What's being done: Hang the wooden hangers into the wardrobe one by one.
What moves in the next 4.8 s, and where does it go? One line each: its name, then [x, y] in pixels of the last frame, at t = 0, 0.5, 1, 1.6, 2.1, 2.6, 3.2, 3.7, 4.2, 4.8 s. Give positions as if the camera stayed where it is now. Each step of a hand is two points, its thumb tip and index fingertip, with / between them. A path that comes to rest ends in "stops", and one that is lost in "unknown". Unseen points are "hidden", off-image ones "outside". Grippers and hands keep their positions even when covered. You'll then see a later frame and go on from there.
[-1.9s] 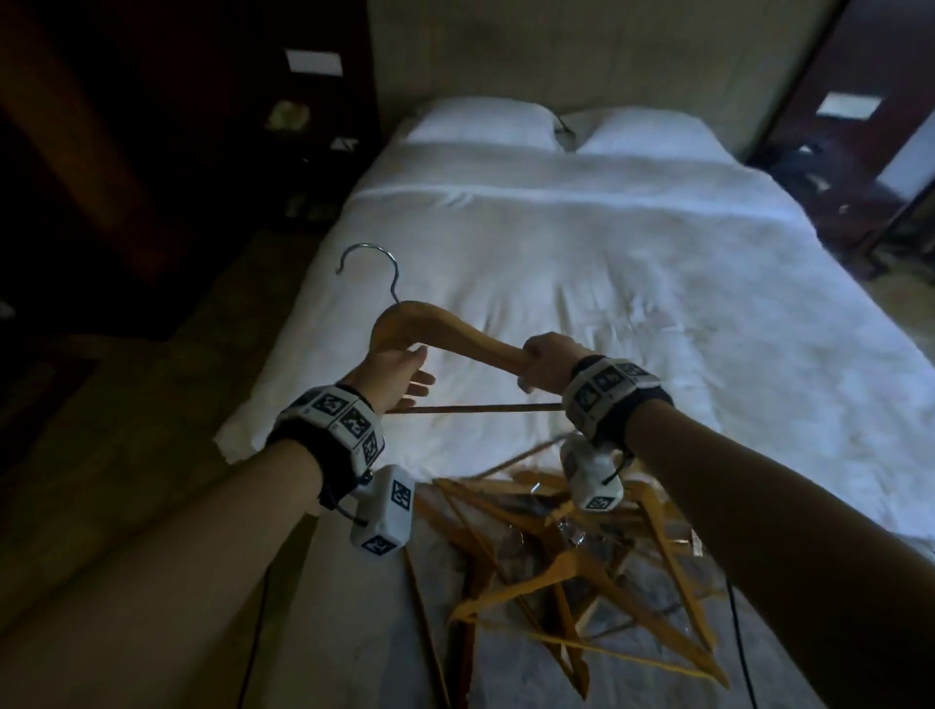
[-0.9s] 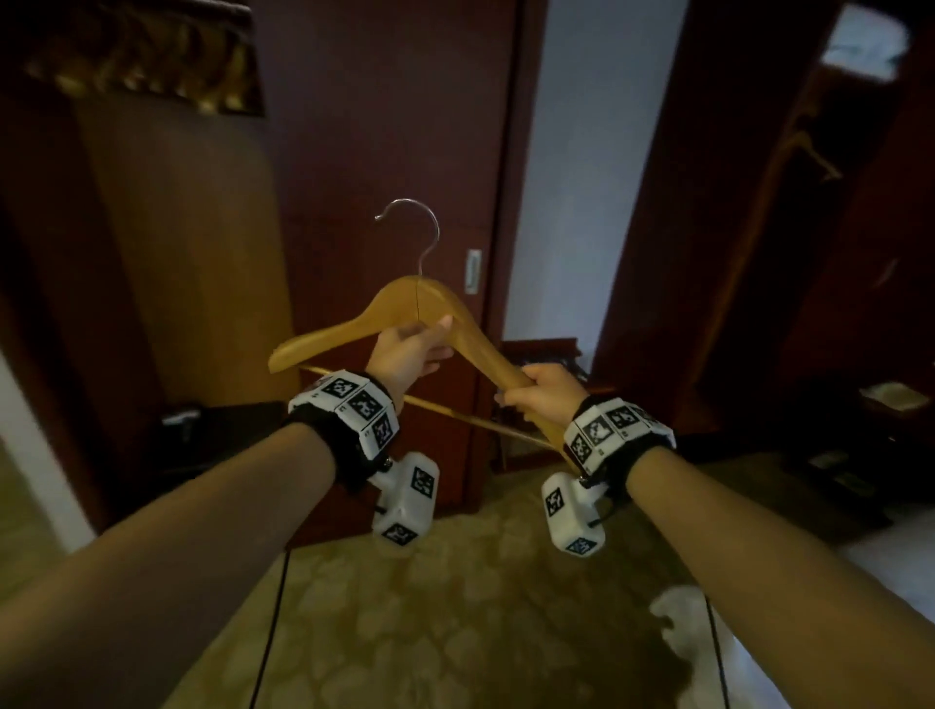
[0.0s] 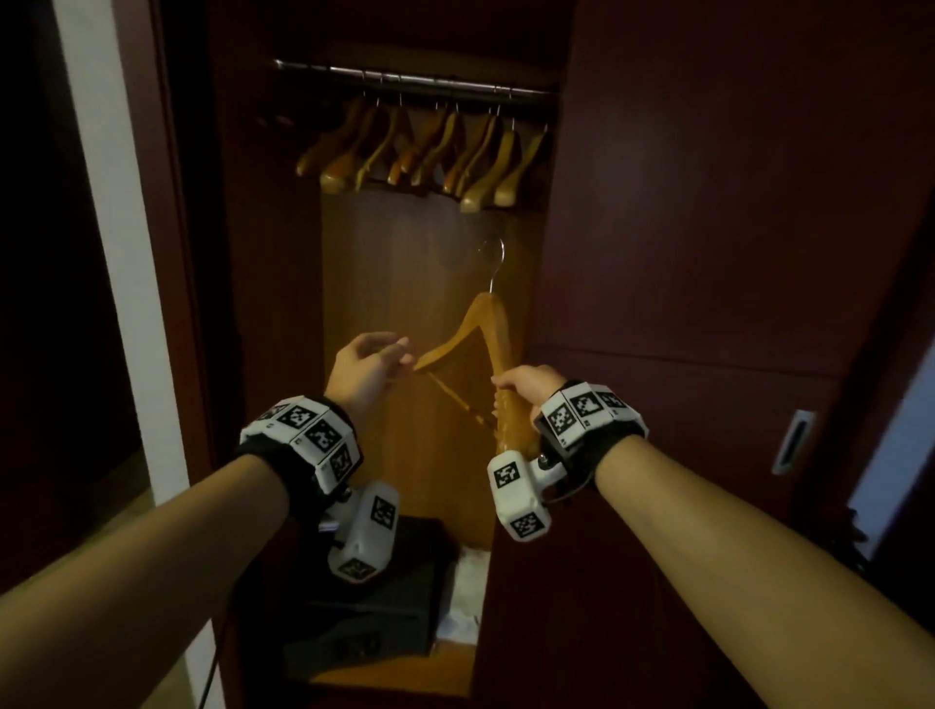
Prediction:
wooden hanger with crossbar: [488, 325] [493, 266] [509, 212] [515, 160] [514, 166] [521, 168] [526, 146] [525, 153] [524, 159] [478, 174]
left hand: [406, 340]/[403, 337] [420, 253]/[411, 249] [450, 193]/[441, 177] [469, 193]/[469, 172] [450, 193]/[459, 177] [446, 187]/[449, 175] [442, 192]/[442, 175] [435, 194]/[434, 173] [434, 199]/[437, 174] [466, 251]/[462, 218]
right hand: [490, 384]/[493, 390] [481, 297]/[496, 308] [503, 245]/[527, 252] [515, 182]/[536, 185] [527, 184]/[521, 184] [525, 188]/[549, 186] [525, 162]/[544, 165] unknown

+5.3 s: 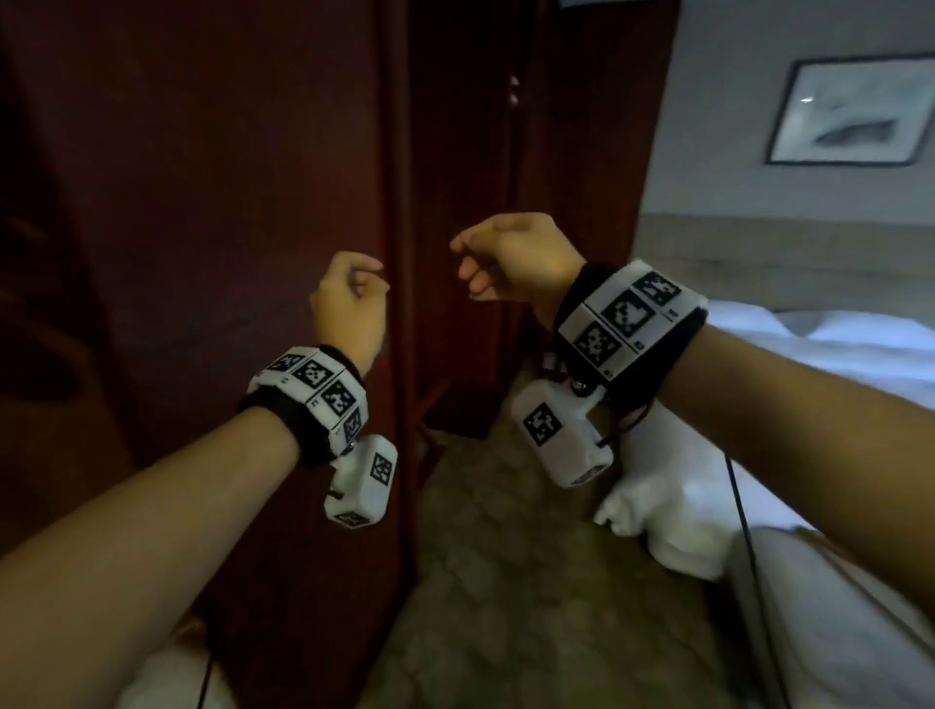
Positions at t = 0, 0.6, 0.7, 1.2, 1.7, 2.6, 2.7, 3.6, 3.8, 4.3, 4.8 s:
glossy wooden hanger with crossbar: hidden outside outside outside outside outside outside outside outside [934, 635] outside
left hand: [371, 282]/[383, 270] [879, 371]/[900, 379] [923, 376]/outside outside outside outside outside outside outside/[930, 567] [902, 611]/[885, 601] [878, 605]/[882, 605]
right hand: [469, 245]/[457, 252] outside outside outside outside outside outside outside outside outside outside

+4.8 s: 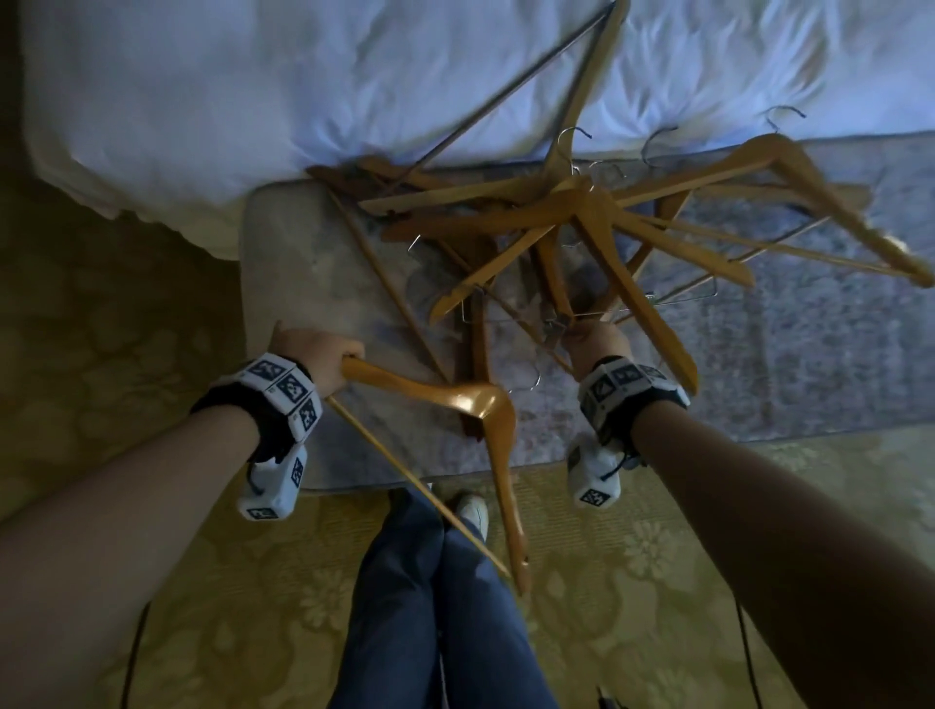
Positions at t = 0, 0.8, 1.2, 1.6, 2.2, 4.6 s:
glossy wooden hanger with crossbar: [485, 408] [414, 115] hidden hidden hidden hidden
left hand: [341, 373]/[339, 377] [100, 306]/[92, 262] unknown
right hand: [570, 332]/[564, 344] [529, 274]/[540, 257] unknown

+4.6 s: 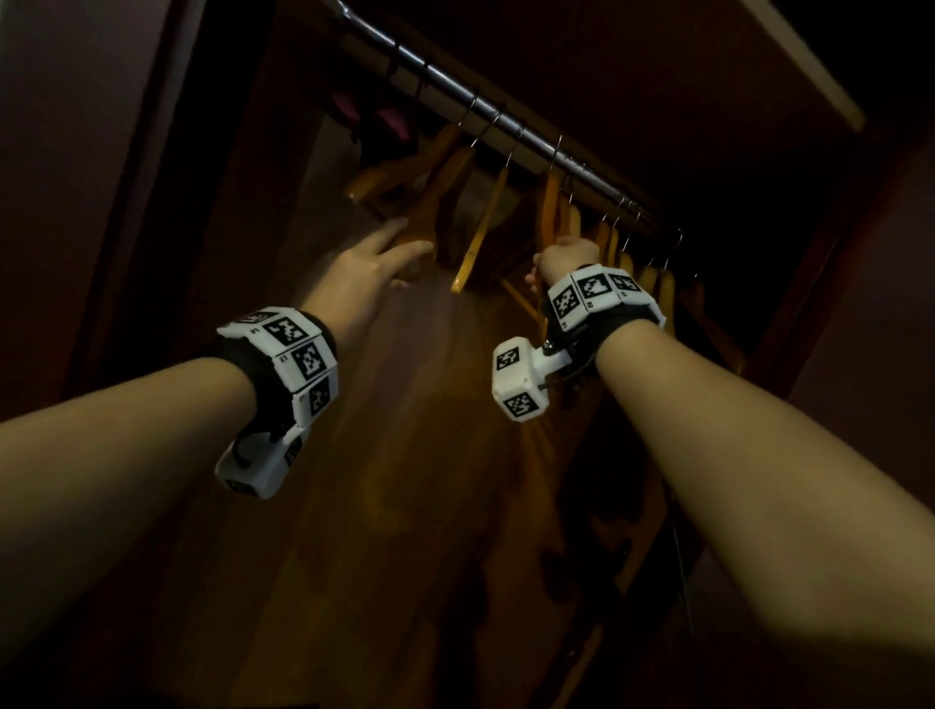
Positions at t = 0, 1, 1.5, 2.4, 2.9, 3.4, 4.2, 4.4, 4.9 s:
glossy wooden hanger with crossbar: [549, 213] [550, 210] [552, 207] [551, 215] [556, 233] hidden hidden hidden hidden
left hand: [392, 273]/[423, 230] [383, 276]/[412, 235] [381, 283]/[414, 240] [373, 284]/[411, 241] [463, 361]/[484, 300] outside unknown
right hand: [546, 255]/[551, 243] [540, 266]/[559, 229] [553, 261]/[559, 228] [544, 255]/[557, 229] [572, 328]/[581, 326] outside unknown

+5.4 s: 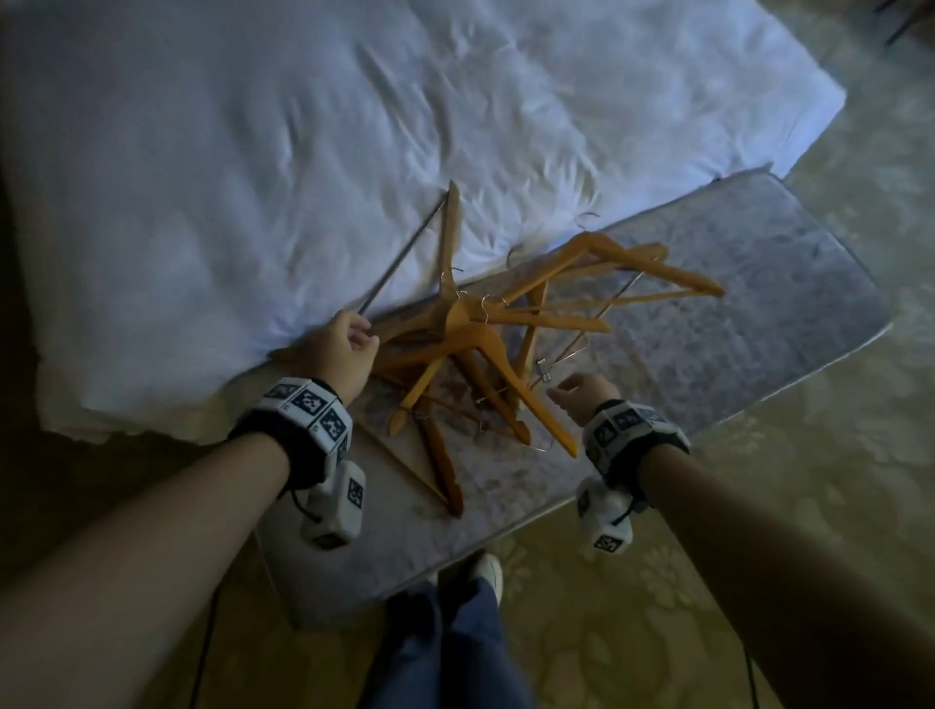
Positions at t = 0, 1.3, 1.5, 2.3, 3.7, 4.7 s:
wooden hanger with metal clips: [478, 342] [379, 56] outside hidden hidden hidden
left hand: [373, 335]/[367, 327] [280, 195]/[248, 121] [13, 169]/outside unknown
right hand: [551, 386]/[558, 401] [524, 109]/[544, 114] outside unknown

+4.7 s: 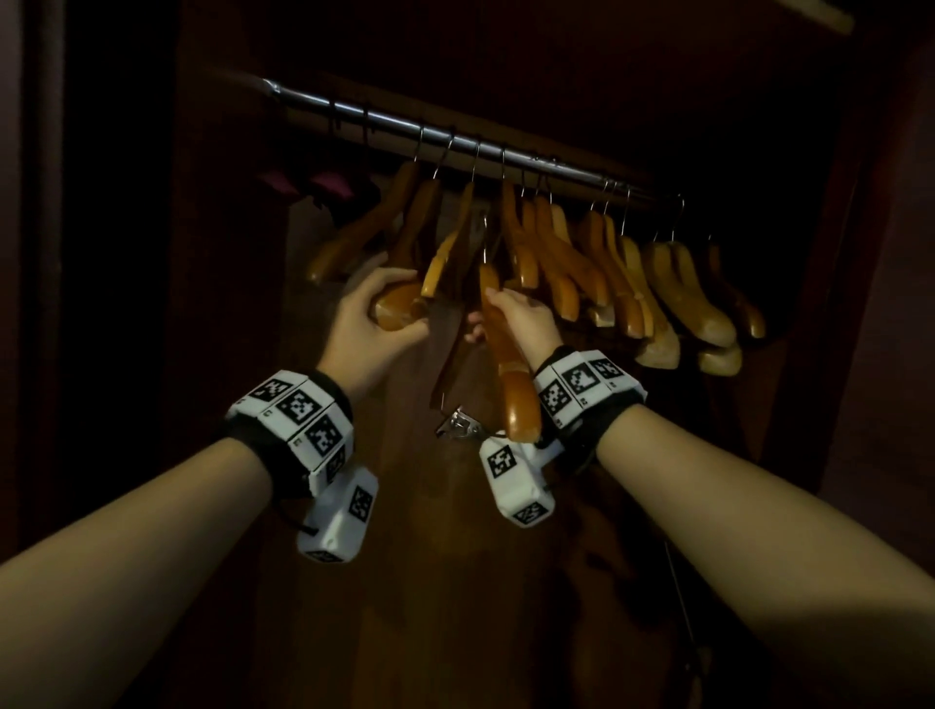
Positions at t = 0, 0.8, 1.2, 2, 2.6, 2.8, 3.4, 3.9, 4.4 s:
wooden hanger with metal clips: [495, 314] [505, 222] [517, 206] [493, 252] [523, 249] [523, 249] hidden hidden hidden
left hand: [428, 322]/[417, 276] [420, 315]/[403, 269] [410, 315]/[397, 268] [409, 320]/[396, 270] [499, 365]/[475, 318] [662, 433]/[649, 411] unknown
right hand: [487, 294]/[479, 301] [492, 208]/[487, 218] [496, 190]/[496, 195] [487, 234]/[482, 243] [592, 366]/[567, 382] [754, 441]/[729, 471] unknown

